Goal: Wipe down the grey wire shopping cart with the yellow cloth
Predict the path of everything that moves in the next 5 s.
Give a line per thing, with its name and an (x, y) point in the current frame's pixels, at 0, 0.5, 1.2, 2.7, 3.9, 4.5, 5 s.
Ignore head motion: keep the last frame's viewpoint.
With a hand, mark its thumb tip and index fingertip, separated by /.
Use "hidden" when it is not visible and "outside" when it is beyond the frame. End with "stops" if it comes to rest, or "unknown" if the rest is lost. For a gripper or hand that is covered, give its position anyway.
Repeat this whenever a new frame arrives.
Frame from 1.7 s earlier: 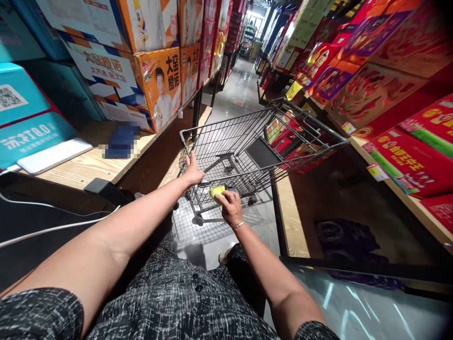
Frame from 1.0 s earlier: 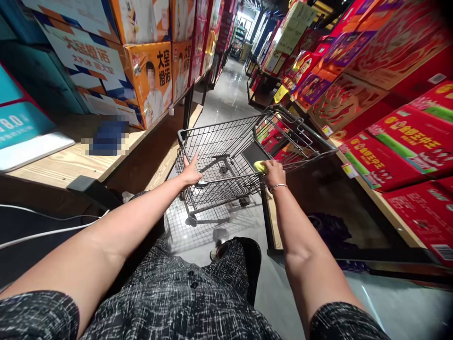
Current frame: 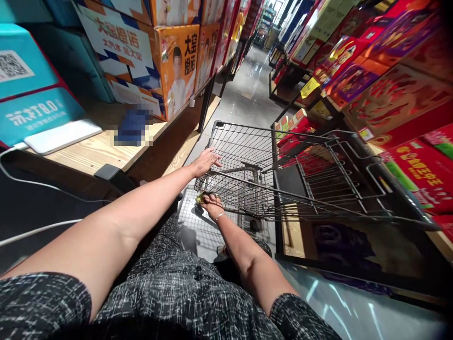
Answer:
grey wire shopping cart: (276, 178) (284, 184) (289, 187) (289, 191) (279, 187) (275, 182) (272, 180)
yellow cloth: (200, 200) (237, 178) (232, 190) (277, 190) (337, 221) (245, 165) (312, 212)
left hand: (217, 155)/(220, 167) (221, 165)/(222, 167) (227, 165)/(222, 172) (218, 181)/(237, 164) (234, 171)/(231, 172) (229, 175)/(237, 160) (226, 172)/(234, 159)
right hand: (206, 205)/(199, 202) (237, 192)/(230, 185) (237, 202)/(228, 196) (278, 200)/(271, 192) (328, 230)/(328, 217) (246, 179)/(239, 167) (308, 225)/(304, 210)

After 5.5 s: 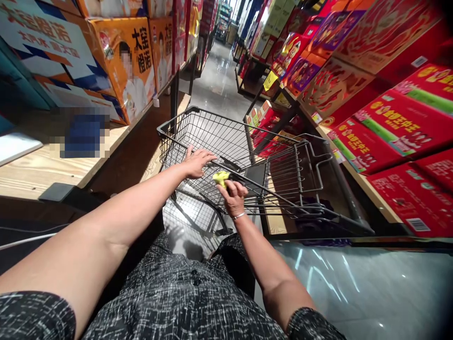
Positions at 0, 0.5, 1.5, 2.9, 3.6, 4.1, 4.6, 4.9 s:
grey wire shopping cart: (244, 170) (240, 165) (237, 166) (235, 162) (230, 163) (222, 157) (216, 158) (212, 158)
yellow cloth: (222, 178) (221, 199) hidden (292, 211) (309, 175) (264, 153) (285, 151) (299, 150)
left hand: (201, 172)/(217, 159) (196, 165)/(209, 154) (203, 170)/(218, 157) (210, 168)/(220, 162) (246, 199)/(249, 185) (239, 179)/(244, 185) (204, 179)/(215, 183) (196, 178)/(206, 181)
right hand: (223, 192)/(217, 187) (225, 210)/(219, 207) unknown

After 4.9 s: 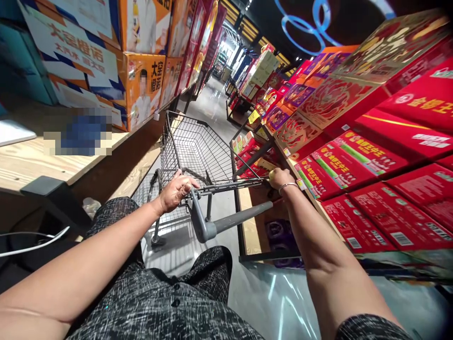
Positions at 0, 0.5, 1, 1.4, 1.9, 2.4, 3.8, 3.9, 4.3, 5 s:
grey wire shopping cart: (204, 172) (204, 174) (212, 177) (216, 179) (222, 182) (214, 176) (202, 169) (201, 170) (208, 166) (224, 170)
yellow cloth: (273, 175) (234, 194) (226, 206) (292, 189) (230, 208) (267, 189) (240, 181) (234, 183) (220, 178) (223, 179)
left hand: (192, 186)/(197, 191) (197, 184)/(202, 193) (195, 184)/(196, 181) (216, 205)/(218, 200) (229, 248)/(235, 198) (216, 233)/(235, 201) (205, 159)/(207, 141) (219, 170)/(223, 153) (217, 177)/(223, 156) (206, 185)/(218, 174)
right hand: (270, 178)/(273, 172) (237, 197)/(235, 191) (235, 227)/(219, 221) (286, 205)/(286, 189) (233, 232)/(222, 214) (274, 204)/(264, 193) (240, 184)/(237, 180) (233, 182)/(230, 179) (218, 192)/(212, 178) (228, 196)/(227, 182)

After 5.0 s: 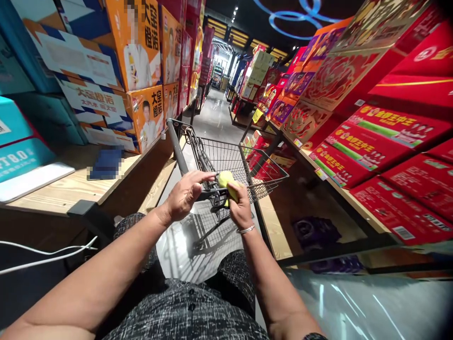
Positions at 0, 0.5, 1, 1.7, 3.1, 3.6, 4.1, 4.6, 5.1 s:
grey wire shopping cart: (223, 172) (228, 176) (227, 182) (225, 188) (218, 179) (217, 173) (216, 172) (224, 181) (227, 184)
yellow cloth: (226, 181) (213, 180) (222, 187) (199, 172) (200, 182) (205, 143) (214, 155) (222, 166) (232, 164)
left hand: (199, 187)/(215, 176) (193, 185)/(195, 154) (214, 192)/(204, 186) (182, 161)/(185, 160) (178, 146)/(175, 122) (178, 147)/(176, 125) (177, 145)/(170, 122) (182, 142)/(176, 119) (208, 153)/(207, 153)
right hand: (235, 198)/(231, 184) (220, 196)/(210, 181) (228, 196)/(222, 182) (201, 183)/(200, 168) (202, 184)/(201, 186) (207, 149)/(205, 141) unknown

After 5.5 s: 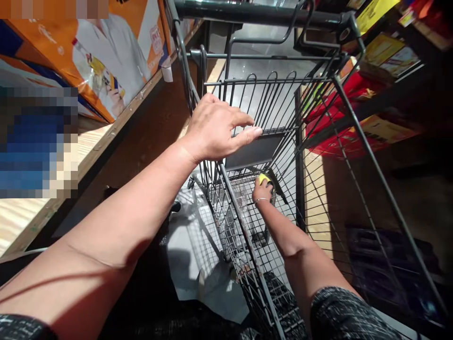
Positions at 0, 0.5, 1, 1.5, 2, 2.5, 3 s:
grey wire shopping cart: (276, 184) (280, 202) (282, 205) (268, 203) (280, 212) (279, 220) (279, 216)
yellow cloth: (263, 178) (218, 185) (250, 200) (364, 143) (261, 213) (257, 225) (237, 234)
left hand: (262, 129)/(253, 129) (255, 129)/(251, 132) (256, 141)/(254, 133) (257, 147)/(250, 134) (252, 148)/(245, 146) (249, 147)/(242, 146) (249, 147)/(249, 144)
right hand: (254, 187)/(254, 178) (219, 186)/(216, 168) (263, 214)/(253, 206) (344, 166)/(338, 152) (262, 234)/(254, 214) (265, 247)/(271, 201) (251, 245)/(239, 235)

